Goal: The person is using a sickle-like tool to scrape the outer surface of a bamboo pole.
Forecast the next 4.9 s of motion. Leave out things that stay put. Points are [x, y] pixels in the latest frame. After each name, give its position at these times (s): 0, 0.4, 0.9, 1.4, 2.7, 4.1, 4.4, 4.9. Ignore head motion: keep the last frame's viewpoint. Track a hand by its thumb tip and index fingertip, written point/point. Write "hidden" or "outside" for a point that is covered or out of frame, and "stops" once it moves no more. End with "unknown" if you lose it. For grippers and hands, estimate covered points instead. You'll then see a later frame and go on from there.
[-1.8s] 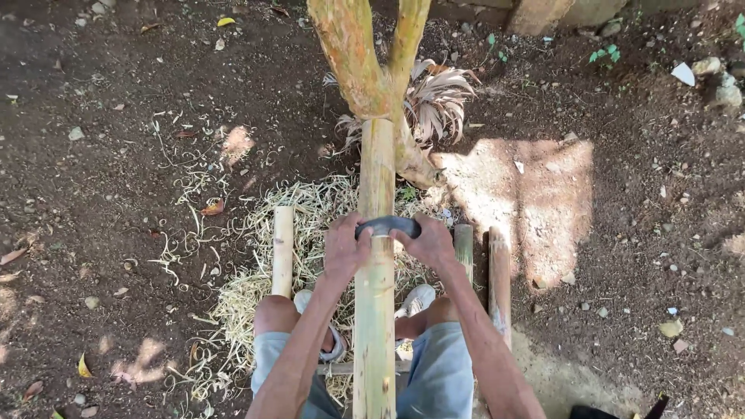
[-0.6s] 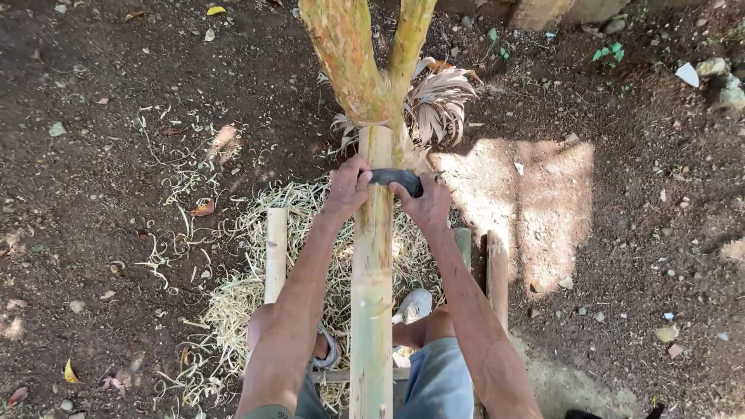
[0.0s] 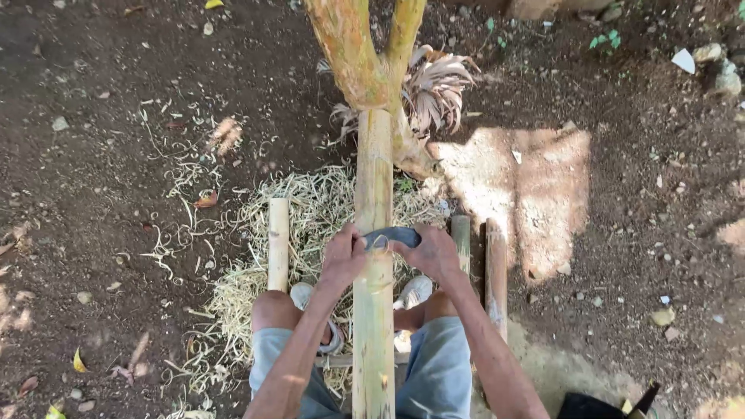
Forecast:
curved metal sickle: [396, 235] [392, 186] [389, 150] [390, 219] [377, 154] [377, 209] [377, 154] [379, 167]
left hand: [360, 242]/[359, 240] [369, 190]/[365, 188] [368, 153]/[361, 149] [366, 222]/[358, 222] [344, 164]/[335, 167] [344, 221]/[336, 232] [344, 167]/[337, 166] [344, 180]/[341, 179]
right hand: [391, 245]/[411, 241] [387, 196]/[415, 197] [387, 159]/[414, 162] [386, 229]/[413, 226] [402, 170]/[412, 167] [402, 221]/[418, 224] [399, 165]/[414, 169] [401, 181]/[416, 185]

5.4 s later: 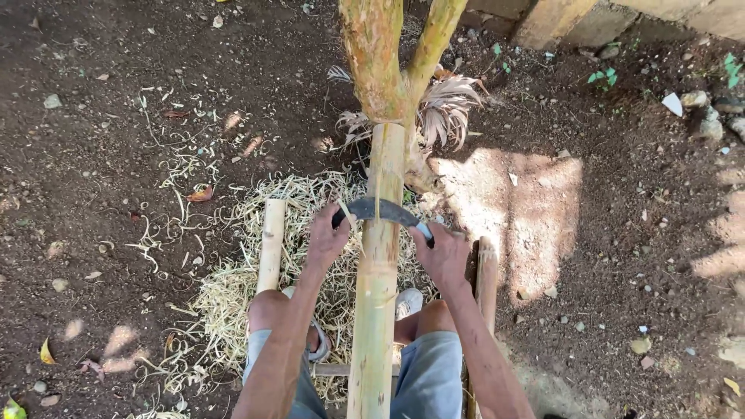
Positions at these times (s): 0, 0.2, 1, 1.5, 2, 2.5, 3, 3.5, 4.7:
curved metal sickle: [389, 211] [388, 232] [461, 258] [451, 246] [465, 253] [467, 251] [470, 257] [433, 212] [417, 138]
long pale bamboo pole: [377, 272] [377, 272] [377, 271] [385, 268] [401, 273] [387, 271] [386, 268] [373, 256] [373, 256]
left hand: [349, 217]/[346, 214] [350, 238]/[343, 235] [373, 339]/[380, 327] [407, 337]/[395, 316] [429, 346]/[415, 326] [409, 352]/[379, 300] [407, 355]/[376, 307] [389, 251]/[375, 227] [393, 125]/[389, 111]
right hand: [412, 229]/[426, 231] [412, 251]/[426, 251] [466, 302]/[451, 310] [458, 292]/[443, 302] [468, 291]/[450, 299] [467, 291]/[449, 298] [472, 294]/[455, 301] [448, 253]/[435, 266] [426, 164]/[424, 182]

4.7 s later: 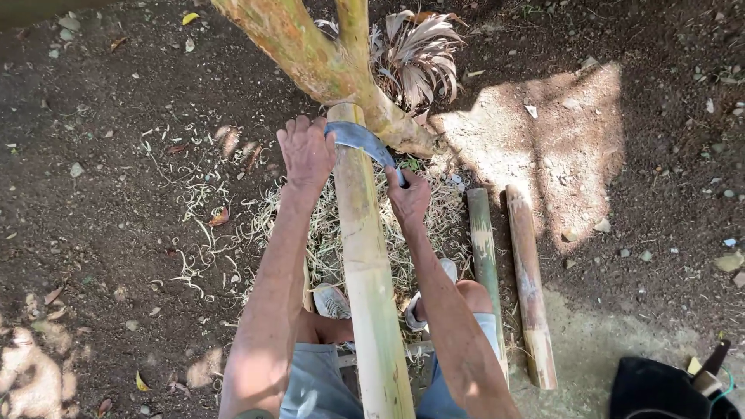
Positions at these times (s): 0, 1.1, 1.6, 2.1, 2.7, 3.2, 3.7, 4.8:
curved metal sickle: [368, 142] [381, 235] [370, 198] [361, 150] [361, 149] [365, 169] [373, 228] [359, 148]
left hand: [334, 138]/[325, 124] [342, 236]/[332, 222] [324, 201]/[319, 190] [326, 151]/[316, 140] [326, 150]/[317, 139] [326, 171]/[318, 163] [329, 236]/[323, 229] [325, 149]/[315, 143]
right hand: [388, 168]/[394, 186] [404, 257]/[415, 269] [397, 218]/[405, 229] [388, 174]/[393, 172] [387, 174]/[393, 171] [389, 192]/[394, 200] [401, 251]/[408, 249] [385, 171]/[389, 173]

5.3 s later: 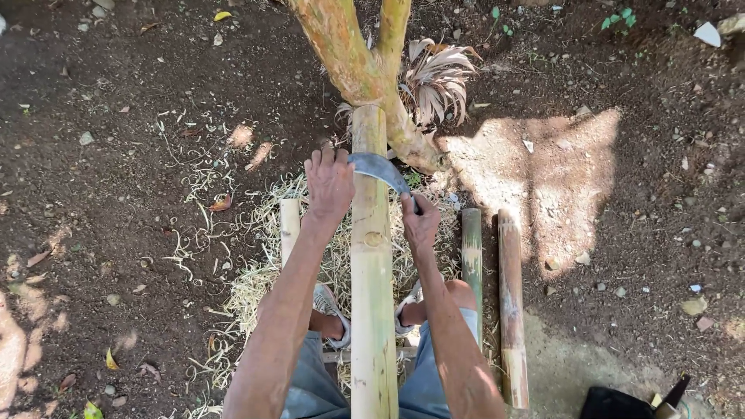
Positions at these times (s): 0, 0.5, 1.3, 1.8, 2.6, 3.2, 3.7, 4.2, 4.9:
curved metal sickle: [384, 170] [386, 205] [385, 158] [381, 138] [388, 171] [390, 230] [384, 146] [381, 150] [387, 201]
left hand: [353, 166]/[345, 158] [349, 204]/[340, 192] [347, 153]/[342, 150] [345, 138]/[340, 131] [349, 171]/[342, 160] [349, 230]/[340, 222] [347, 147]/[341, 141] [343, 150]/[336, 143] [344, 203]/[337, 195]
right hand: [404, 196]/[406, 196] [406, 229]/[408, 231] [408, 179]/[415, 180] [405, 161]/[412, 163] [409, 194]/[416, 197] [417, 253]/[423, 253] [409, 166]/[418, 169] [405, 170]/[413, 180] [414, 223]/[421, 225]

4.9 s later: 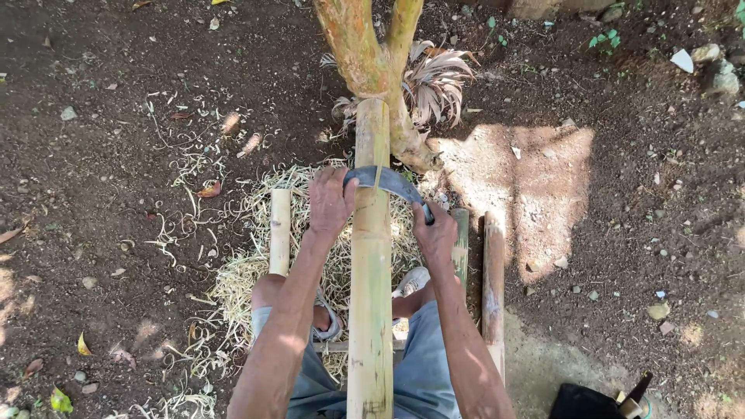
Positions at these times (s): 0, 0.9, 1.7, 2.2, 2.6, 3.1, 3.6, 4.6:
curved metal sickle: [392, 182] [386, 159] [383, 146] [385, 184] [387, 234] [388, 161] [386, 141] [391, 195]
left hand: [353, 180]/[346, 172] [351, 160]/[344, 157] [348, 150]/[339, 145] [345, 187]/[338, 182] [342, 242]/[331, 235] [352, 164]/[346, 157] [349, 148]/[342, 144] [353, 200]/[348, 196]
right hand: [416, 204]/[422, 207] [413, 178]/[420, 188] [408, 164]/[417, 169] [413, 203]/[423, 208] [414, 254]/[422, 256] [412, 180]/[423, 186] [408, 155]/[417, 159] [416, 215]/[428, 222]

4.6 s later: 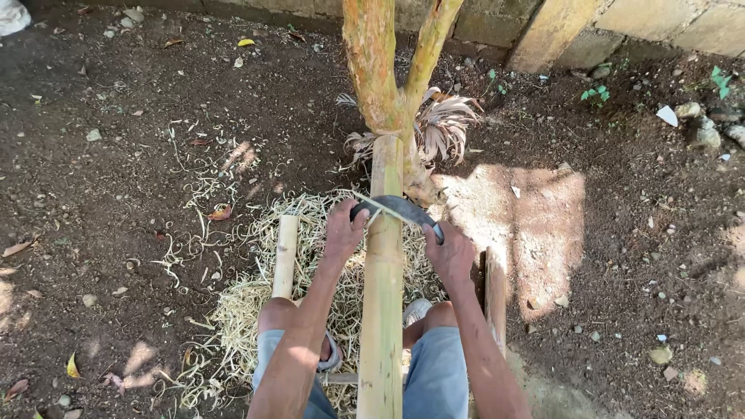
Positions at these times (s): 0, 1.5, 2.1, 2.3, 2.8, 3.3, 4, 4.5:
curved metal sickle: [402, 208] [435, 262] [448, 266] [455, 257] [469, 254] [426, 213] [412, 158] [406, 159]
left hand: [364, 212]/[360, 208] [400, 389]/[368, 341] [404, 379]/[373, 338] [408, 368]/[374, 319] [400, 329]/[398, 325] [378, 220]/[373, 199] [380, 163]/[379, 161] [383, 164]/[377, 155]
right hand: [426, 227]/[437, 235] [446, 288]/[440, 297] [454, 303]/[463, 297] [461, 301]/[464, 296] [466, 295]/[459, 298] [427, 231]/[442, 249] [414, 169]/[426, 168] [402, 166]/[425, 169]

